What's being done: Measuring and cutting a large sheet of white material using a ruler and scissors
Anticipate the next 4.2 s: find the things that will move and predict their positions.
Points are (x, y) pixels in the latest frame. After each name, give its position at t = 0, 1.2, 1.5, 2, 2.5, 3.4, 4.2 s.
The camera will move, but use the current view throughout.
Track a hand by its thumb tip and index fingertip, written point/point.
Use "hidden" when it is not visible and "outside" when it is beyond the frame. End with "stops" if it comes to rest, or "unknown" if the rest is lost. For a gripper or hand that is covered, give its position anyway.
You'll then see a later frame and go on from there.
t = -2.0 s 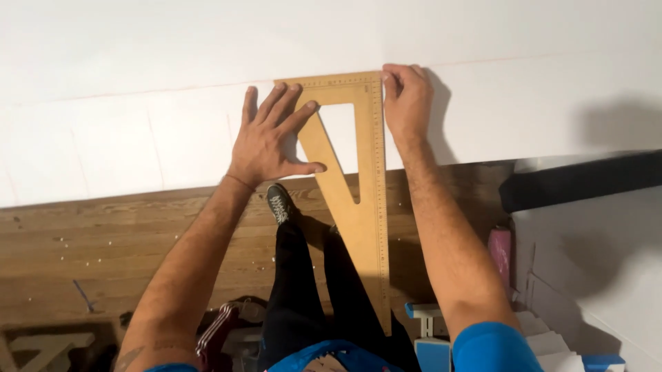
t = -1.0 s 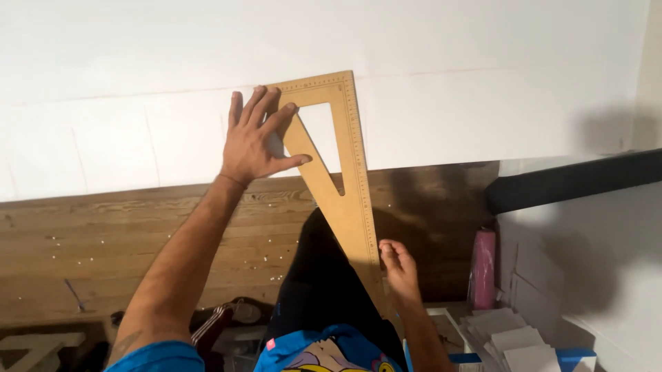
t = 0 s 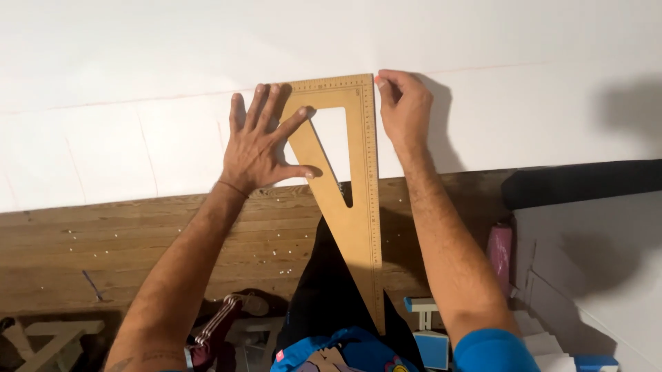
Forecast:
wooden set square ruler: (361, 179) (358, 175) (356, 178) (431, 181) (439, 177) (449, 172) (439, 180)
small red chalk: (378, 79) (395, 249) (378, 252) hidden hidden (462, 71) hidden
left hand: (319, 177)/(312, 106) (308, 159)/(284, 105) (311, 165)/(283, 106) (397, 172)/(380, 97) (410, 170)/(408, 101) (404, 168)/(403, 97) (397, 176)/(380, 112)
right hand: (381, 79)/(381, 71) (398, 252)/(395, 243) (379, 257)/(377, 250) (435, 259)/(432, 252) (444, 257)/(441, 252) (467, 74)/(463, 67) (463, 264)/(458, 259)

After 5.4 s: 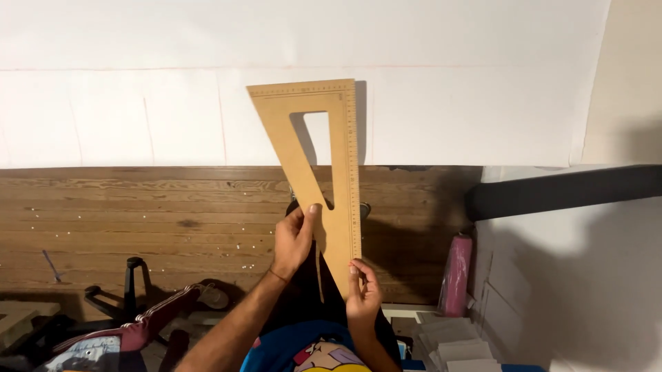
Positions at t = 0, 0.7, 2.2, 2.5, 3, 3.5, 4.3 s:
wooden set square ruler: (341, 178) (406, 176) (392, 156) stops
small red chalk: (353, 266) hidden (492, 143) (464, 159) (420, 184) (379, 208) (378, 207)
left hand: (314, 207)/(322, 213) (317, 205)/(300, 204) (324, 186)/(309, 160) stops
right hand: (354, 269)/(352, 263) (489, 238)/(486, 239) (495, 140)/(493, 142) (499, 130)/(497, 130) (379, 212)/(379, 204) stops

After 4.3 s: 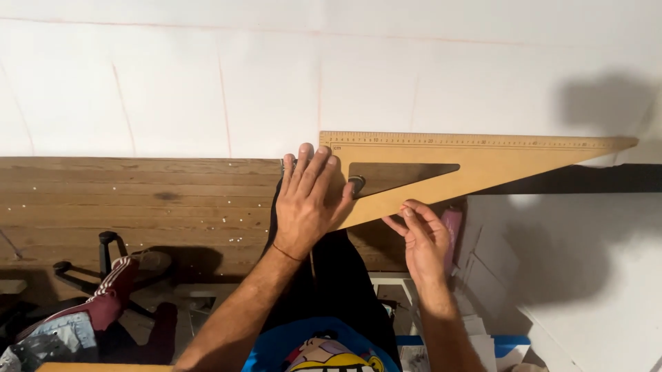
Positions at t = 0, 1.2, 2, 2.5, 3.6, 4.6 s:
wooden set square ruler: (429, 154) (399, 229) (461, 167) (469, 167) (494, 165) (434, 178)
small red chalk: (403, 209) hidden hidden hidden (517, 73) hidden
left hand: (352, 184)/(337, 160) (310, 179)/(287, 179) (495, 145)/(502, 80) (496, 149)/(509, 68) (494, 148)/(511, 67) (458, 166)/(444, 78)
right hand: (407, 212)/(406, 205) (409, 299)/(396, 292) (455, 256)/(452, 249) (462, 260)/(459, 254) (516, 75)/(512, 76) (444, 269)/(439, 265)

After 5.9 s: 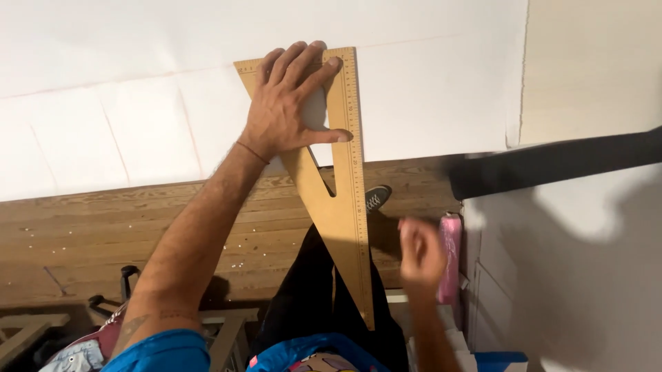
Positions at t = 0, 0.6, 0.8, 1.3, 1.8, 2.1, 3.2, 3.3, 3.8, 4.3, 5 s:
wooden set square ruler: (345, 162) (342, 161) (342, 160) (340, 166) (338, 181) (423, 158) (431, 156) (431, 156) (448, 152) (441, 150) (444, 158)
small red chalk: (401, 223) (357, 46) (360, 59) hidden hidden hidden hidden hidden (498, 72) (458, 34) hidden
left hand: (346, 142)/(336, 61) (344, 140)/(334, 59) (343, 140)/(334, 59) (339, 144)/(328, 63) (334, 157)/(306, 93) (432, 134)/(424, 53) (448, 130)/(444, 51) stops
right hand: (406, 233)/(404, 225) (364, 45)/(358, 44) (366, 60)/(362, 65) (408, 253)/(409, 244) (388, 272)/(385, 267) (435, 263)/(433, 258) (438, 264)/(434, 260) (440, 261)/(437, 257) (499, 76)/(500, 68) (463, 35)/(459, 33) (471, 261)/(468, 260)

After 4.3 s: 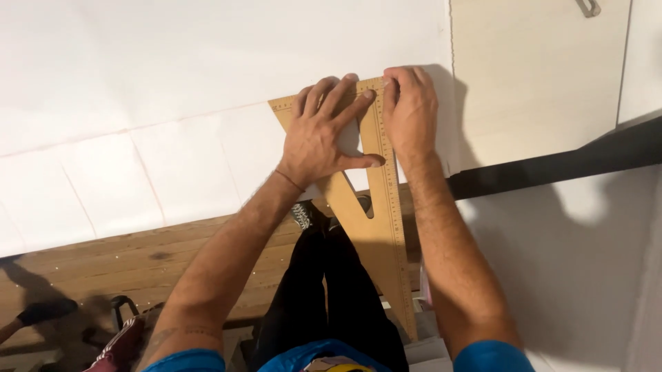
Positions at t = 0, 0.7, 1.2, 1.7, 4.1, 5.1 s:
wooden set square ruler: (381, 186) (381, 191) (324, 226) (546, 64) (470, 50) outside
small red chalk: (386, 77) hidden hidden hidden hidden (571, 65)
left hand: (379, 166)/(368, 94) (380, 169)/(368, 94) (294, 244)/(262, 177) (234, 285)/(211, 261) (292, 336)/(274, 326) (476, 156)/(473, 178)
right hand: (391, 78)/(387, 76) (431, 278)/(430, 276) (392, 315)/(392, 306) (525, 236)/(529, 228) outside (573, 59)/(586, 52)

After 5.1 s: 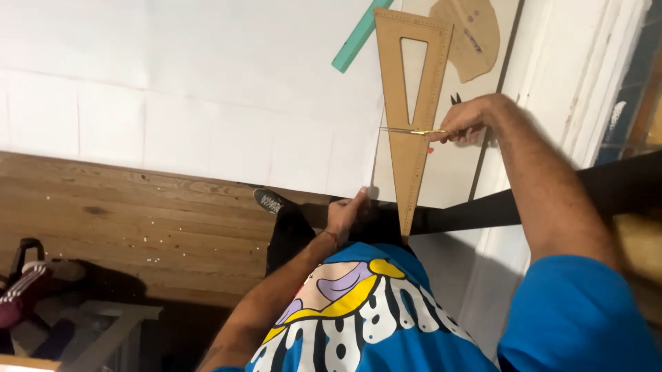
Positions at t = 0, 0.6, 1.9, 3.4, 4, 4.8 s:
gold-handled scissors: (416, 132) (402, 127) (401, 129) (387, 128) (379, 126) (363, 122)
left hand: (370, 189)/(368, 206) (367, 190)/(364, 202) (365, 191)/(350, 204) (385, 194)/(387, 153) stops
right hand: (437, 146)/(448, 145) (415, 142)/(427, 140) (408, 146)/(425, 147) (392, 145)/(411, 145) (388, 142)/(401, 140) (365, 141)/(386, 138)

